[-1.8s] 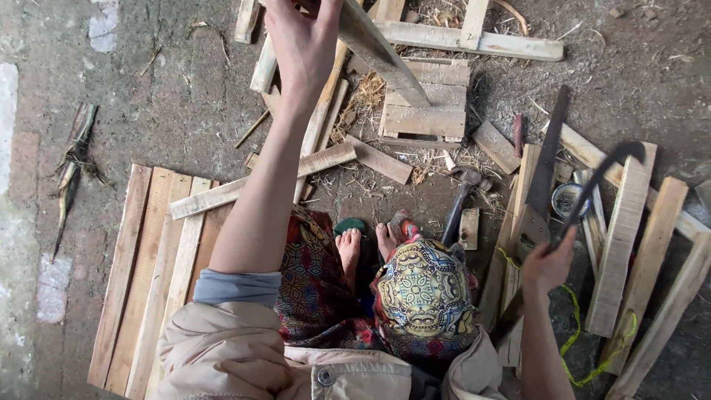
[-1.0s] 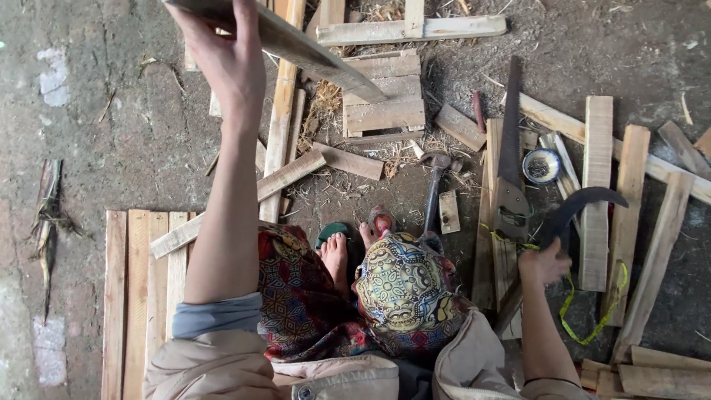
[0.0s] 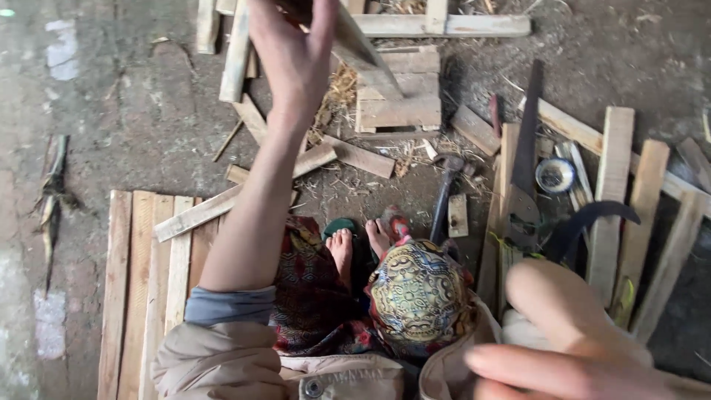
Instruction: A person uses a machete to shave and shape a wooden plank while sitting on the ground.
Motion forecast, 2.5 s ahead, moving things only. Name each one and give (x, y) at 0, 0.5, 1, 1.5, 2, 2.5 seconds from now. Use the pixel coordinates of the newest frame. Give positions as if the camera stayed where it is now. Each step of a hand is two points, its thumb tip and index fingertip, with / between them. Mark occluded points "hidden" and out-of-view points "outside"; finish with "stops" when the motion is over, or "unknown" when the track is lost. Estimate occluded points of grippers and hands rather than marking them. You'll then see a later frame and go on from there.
left hand: outside outside (356, 2)/outside (368, 6)/outside (333, 14)/(309, 4) (340, 4)/(309, 6)
right hand: (587, 364)/(611, 398) (389, 71)/(387, 41) (395, 62)/(393, 62) (419, 49)/(391, 73) (399, 78)/(394, 61) (385, 72)/(387, 73)

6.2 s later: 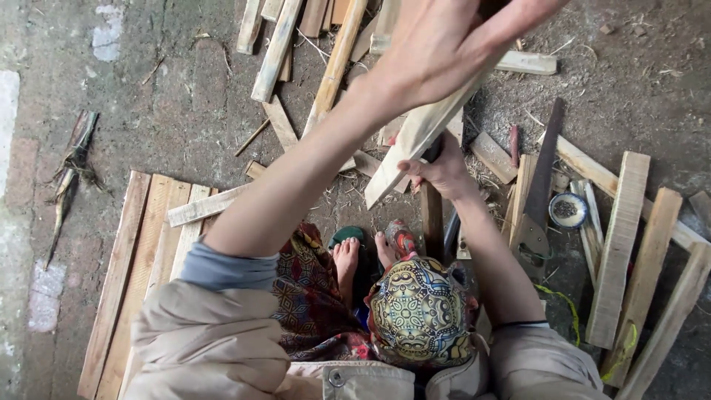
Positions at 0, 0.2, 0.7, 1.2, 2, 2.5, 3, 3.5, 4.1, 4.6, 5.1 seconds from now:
pointed wooden plank: (439, 109) (461, 89) (436, 93) (362, 31) (387, 26) (378, 32) stops
curved machete: (431, 167) (480, 140) (484, 126) (490, 128) (462, 128) (457, 114) (454, 115) (460, 111) (454, 115) (456, 109) (461, 105)
left hand: (537, 3)/(500, 8) (413, 50)/outside (402, 187)/(419, 178) (365, 48)/(360, 11) (386, 32)/(380, 30) (375, 37)/(367, 40) (367, 45)/(365, 34) (368, 45)/(363, 43) stops
right hand: (405, 161)/(405, 128) (442, 129)/(440, 100) (453, 66)/(425, 71) (458, 138)/(455, 146) (437, 172)/(436, 170) (437, 156)/(435, 157) (432, 158)/(428, 158) (435, 158)/(431, 156) (435, 159)/(431, 157) (439, 155)/(430, 152) (440, 149)/(431, 147)

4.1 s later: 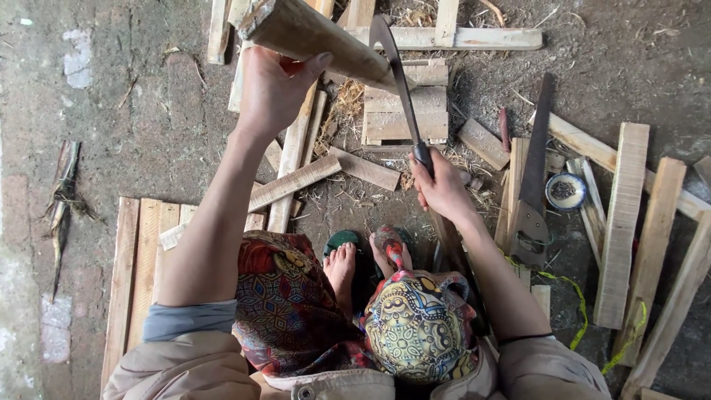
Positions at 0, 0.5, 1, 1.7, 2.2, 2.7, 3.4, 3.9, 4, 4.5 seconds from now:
pointed wooden plank: (328, 47) (325, 49) (329, 50) (326, 50) (320, 53) (298, 56) (332, 55) (350, 57) (349, 58) (343, 55)
curved machete: (416, 136) (417, 131) (422, 126) (412, 134) (421, 146) (388, 151) (412, 150) (417, 163) (417, 156) (423, 145)
left hand: (325, 59)/(321, 58) (324, 61)/(319, 60) (325, 62)/(319, 63) (327, 58)/(319, 58) (314, 58)/(309, 60) (286, 65)/(272, 38) (328, 68)/(327, 55) (352, 76)/(360, 69) (351, 74)/(355, 62) (339, 71)/(338, 64)
right hand: (415, 166)/(412, 163) (418, 162)/(409, 159) (418, 156)/(410, 153) (414, 165)/(410, 161) (419, 174)/(424, 172) (398, 185)/(401, 174) (413, 188)/(416, 171) (419, 215)/(429, 192) (422, 205)/(429, 188) (424, 174)/(427, 174)

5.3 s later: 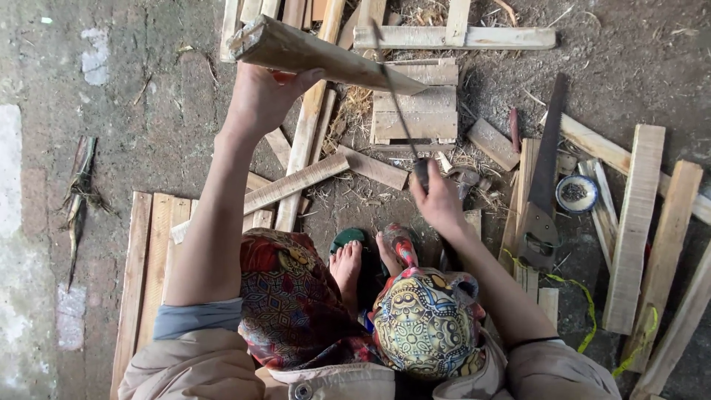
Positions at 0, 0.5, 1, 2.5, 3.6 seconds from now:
pointed wooden plank: (324, 61) (335, 59) (342, 67) (333, 80) (406, 85)
curved machete: (413, 150) (417, 149) (416, 153) (412, 167) (575, 293)
left hand: (316, 72)/(316, 57) (331, 72)/(331, 63) (346, 56)/(346, 69) (320, 44)/(301, 48) (414, 99)/(408, 92)
right hand: (416, 177)/(419, 173) (418, 179)/(422, 175) (413, 186)/(418, 187) (413, 197)/(415, 196) (552, 325)/(572, 331)

